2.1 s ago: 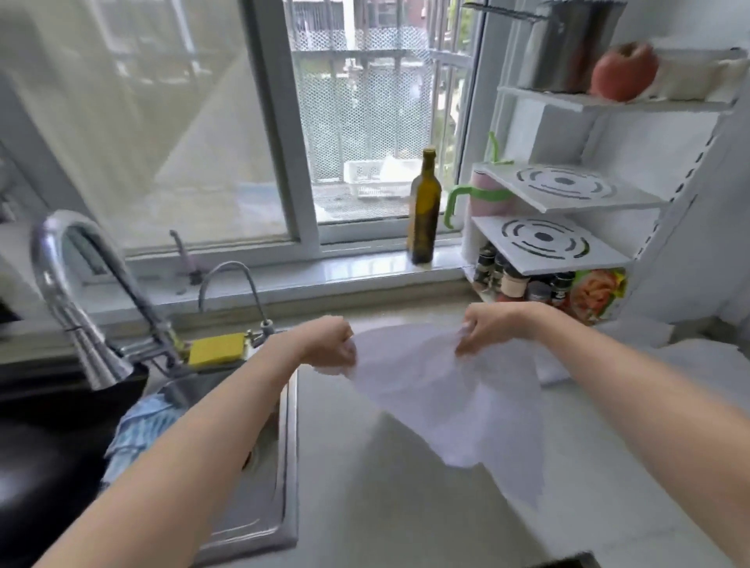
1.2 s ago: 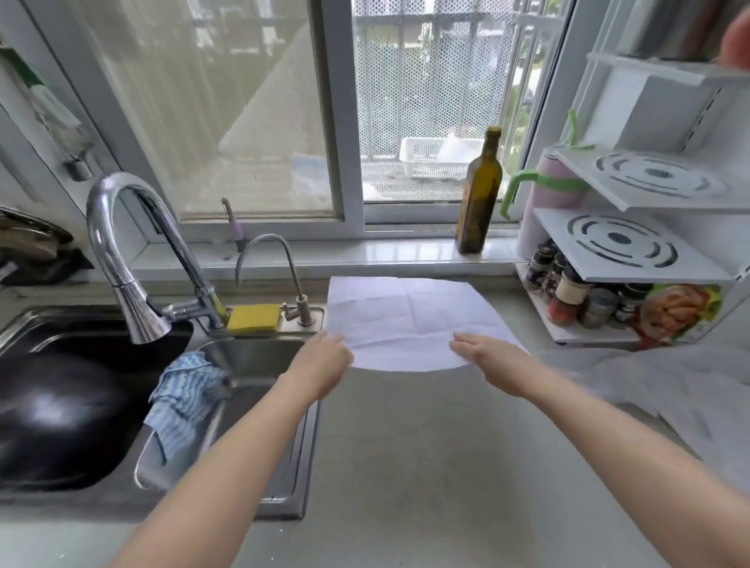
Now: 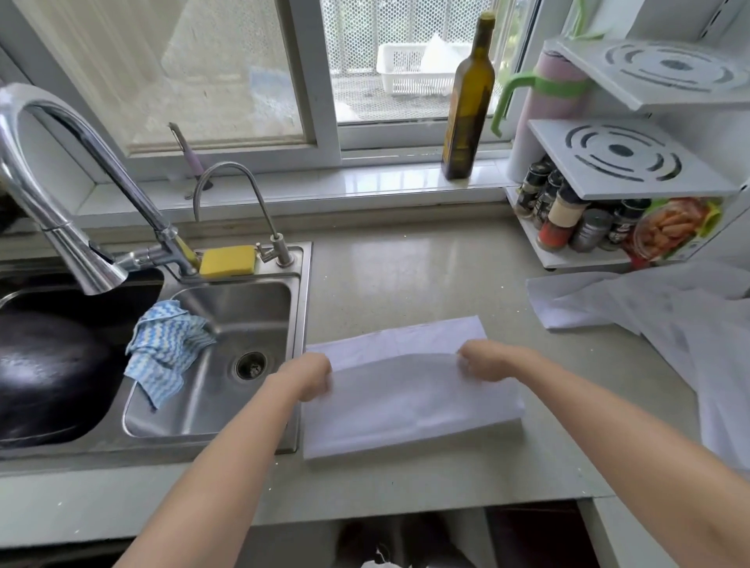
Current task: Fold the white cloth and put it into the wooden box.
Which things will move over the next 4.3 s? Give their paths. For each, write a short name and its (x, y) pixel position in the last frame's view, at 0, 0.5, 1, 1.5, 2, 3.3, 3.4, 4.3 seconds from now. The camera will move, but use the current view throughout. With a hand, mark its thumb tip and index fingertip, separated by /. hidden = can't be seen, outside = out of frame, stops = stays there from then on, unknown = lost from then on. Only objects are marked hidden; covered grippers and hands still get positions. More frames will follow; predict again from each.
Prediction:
white cloth: (408, 389) (394, 378) (401, 384) (399, 382) (399, 382) (404, 378) (406, 377) (412, 378)
left hand: (322, 385)/(318, 392) (322, 342)/(322, 353) (325, 347)/(326, 352) (325, 351)/(325, 352) (325, 351)/(328, 355) (373, 388)/(362, 355) (377, 387)/(364, 354) (406, 343)/(395, 343)
right hand: (470, 366)/(469, 373) (433, 328)/(432, 331) (443, 331)/(441, 337) (444, 327)/(431, 326) (443, 330)/(432, 329) (440, 386)/(445, 355) (459, 385)/(466, 354) (512, 380)/(513, 375)

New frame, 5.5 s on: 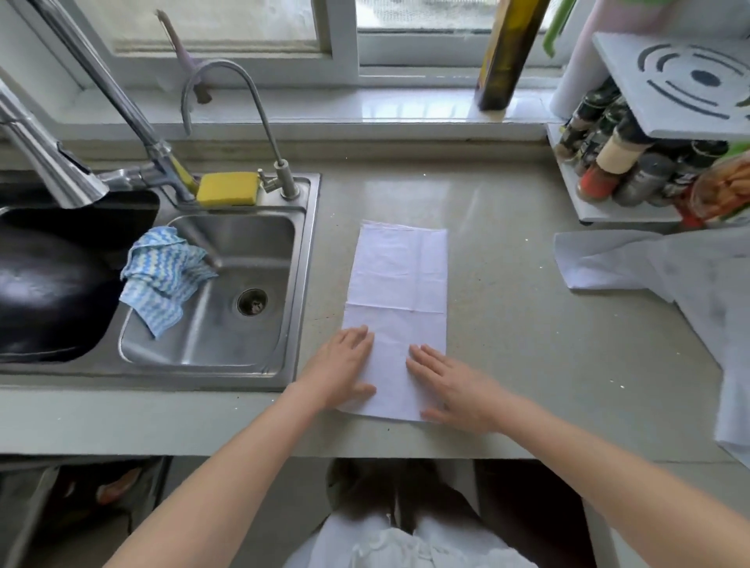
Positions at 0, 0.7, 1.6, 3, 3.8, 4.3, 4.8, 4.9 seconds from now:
white cloth: (396, 316) (392, 313) (405, 332) (403, 327) (405, 321) stops
left hand: (377, 383)/(370, 325) (377, 409)/(374, 346) (374, 303)/(364, 308) (366, 270)/(359, 276) (399, 339)/(394, 302) (390, 362)/(384, 311) (391, 374)/(401, 312) (390, 374)/(400, 312)
right hand: (417, 405)/(408, 350) (430, 376)/(414, 375) (446, 298)/(441, 302) (430, 296)/(440, 272) (416, 320)/(432, 292) (433, 349)/(448, 310) (448, 367)/(429, 317) (451, 362)/(432, 316)

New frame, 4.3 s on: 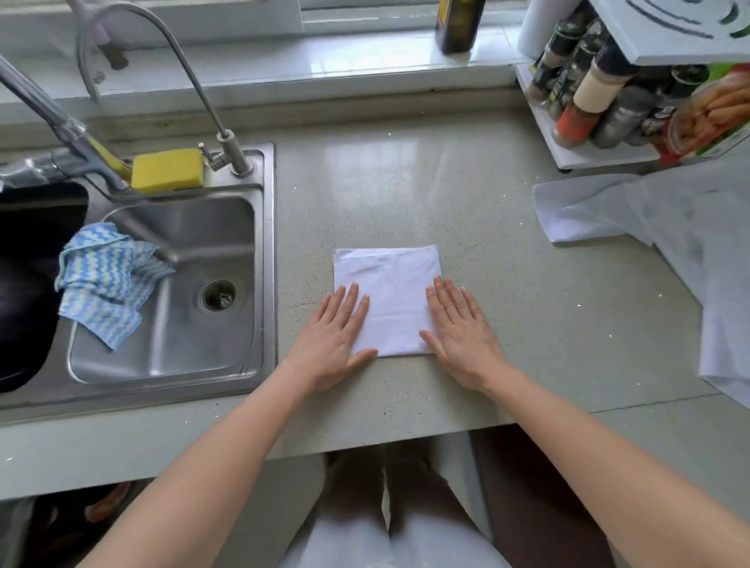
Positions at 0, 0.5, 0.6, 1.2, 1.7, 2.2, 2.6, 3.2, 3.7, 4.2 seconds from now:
white cloth: (389, 300) (390, 296) (391, 298) (389, 315) (384, 315) (383, 314) (383, 313) (378, 315) (383, 315) (386, 315)
left hand: (378, 344)/(365, 290) (380, 356)/(383, 290) (379, 355)/(382, 289) (356, 331)/(348, 342) (333, 290)/(330, 307) (331, 295)/(322, 301) (320, 307)/(323, 297) (322, 303)/(325, 293) (373, 321)/(359, 283) (334, 293)/(340, 293)
right hand: (421, 325)/(433, 281) (439, 341)/(414, 291) (441, 335)/(417, 289) (443, 317)/(439, 324) (432, 285)/(437, 295) (440, 285)/(439, 282) (442, 288)/(431, 281) (390, 316)/(388, 279) (400, 313)/(398, 277) (426, 278)/(414, 281)

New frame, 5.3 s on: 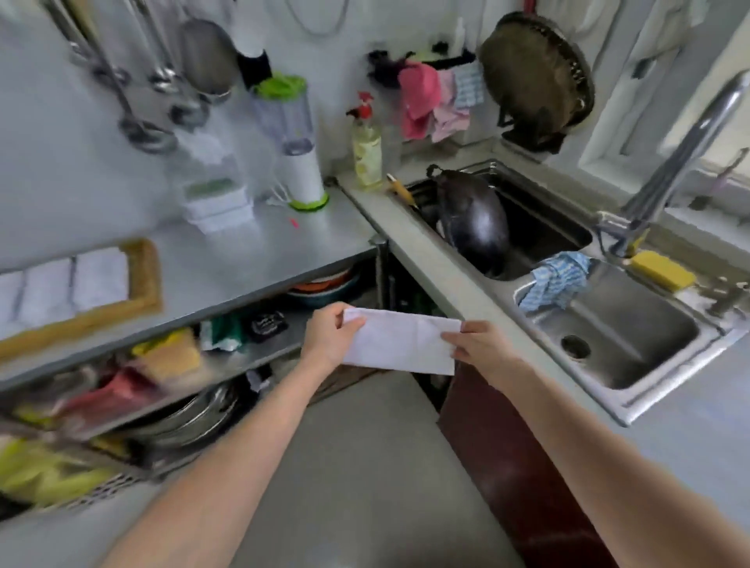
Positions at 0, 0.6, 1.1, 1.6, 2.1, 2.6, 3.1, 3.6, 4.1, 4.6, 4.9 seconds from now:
white cloth: (401, 341) (61, 337) (60, 268) (101, 266) (99, 274) hidden hidden hidden hidden hidden hidden
left hand: (359, 318)/(358, 319) outside/(0, 352) (11, 264)/(6, 254) (90, 240)/(112, 238) (123, 242)/(137, 233) (311, 341)/(320, 342) outside outside outside outside outside
right hand: (443, 339)/(449, 342) (112, 306)/(114, 302) (110, 262)/(107, 260) (118, 288)/(113, 284) (151, 282)/(147, 281) (348, 401)/(352, 405) outside outside outside outside outside

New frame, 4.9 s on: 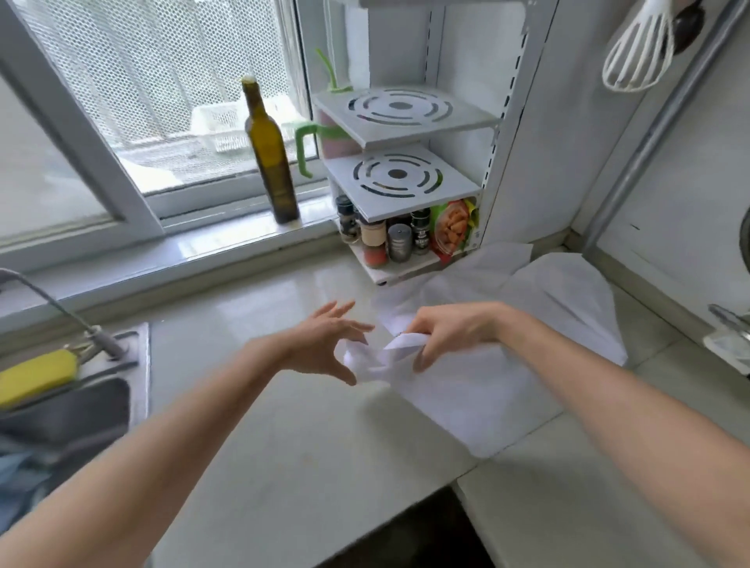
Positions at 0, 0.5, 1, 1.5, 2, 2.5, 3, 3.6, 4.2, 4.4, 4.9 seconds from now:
white cloth: (469, 386) (305, 467) (239, 319) (277, 378) (281, 443) (291, 416) (300, 412) (294, 412) (292, 411) stops
left hand: (359, 380)/(374, 338) (235, 431)/(222, 434) (122, 319)/(143, 311) (223, 456)/(254, 424) (236, 519)/(204, 534) (218, 406)/(223, 414) (246, 393)/(247, 398) (242, 384)/(242, 385) (236, 383)/(242, 381) stops
right hand: (417, 368)/(404, 365) (325, 422)/(330, 416) (302, 254)/(278, 247) (353, 401)/(326, 381) (369, 448)/(372, 463) (352, 360)/(350, 367) (331, 363)/(329, 367) (334, 353)/(326, 351) (331, 351)/(322, 349) (331, 350)/(323, 349) (296, 384)/(290, 357)

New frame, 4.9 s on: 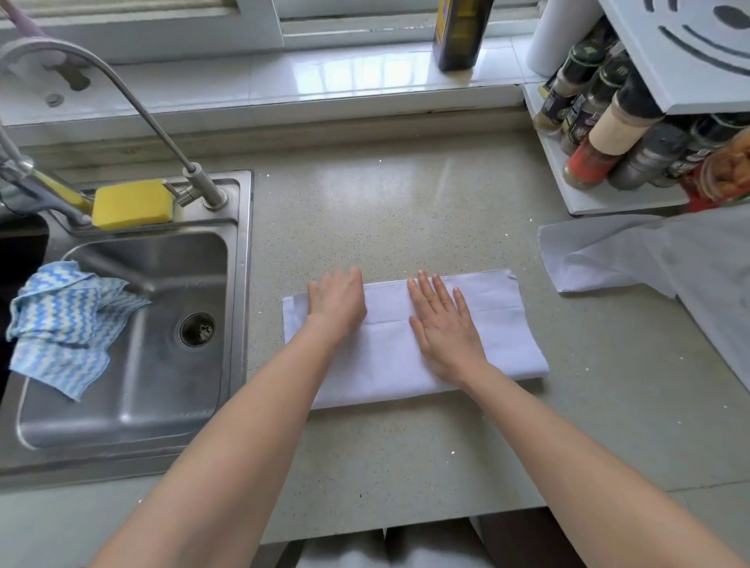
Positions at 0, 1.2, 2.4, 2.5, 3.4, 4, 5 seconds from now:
white cloth: (408, 340) (407, 335) (413, 331) (413, 331) (410, 335) (370, 342) (364, 341)
left hand: (345, 290)/(350, 280) (404, 396)/(387, 294) (427, 384)/(418, 284) (420, 388)/(411, 283) (391, 368)/(378, 281) (335, 408)/(318, 296) (313, 290)/(310, 292)
right hand: (414, 312)/(415, 275) (413, 338)/(425, 300) (494, 326)/(533, 309) (492, 326)/(531, 309) (465, 277)/(470, 289) (342, 336)/(356, 337) (340, 368)/(344, 337)

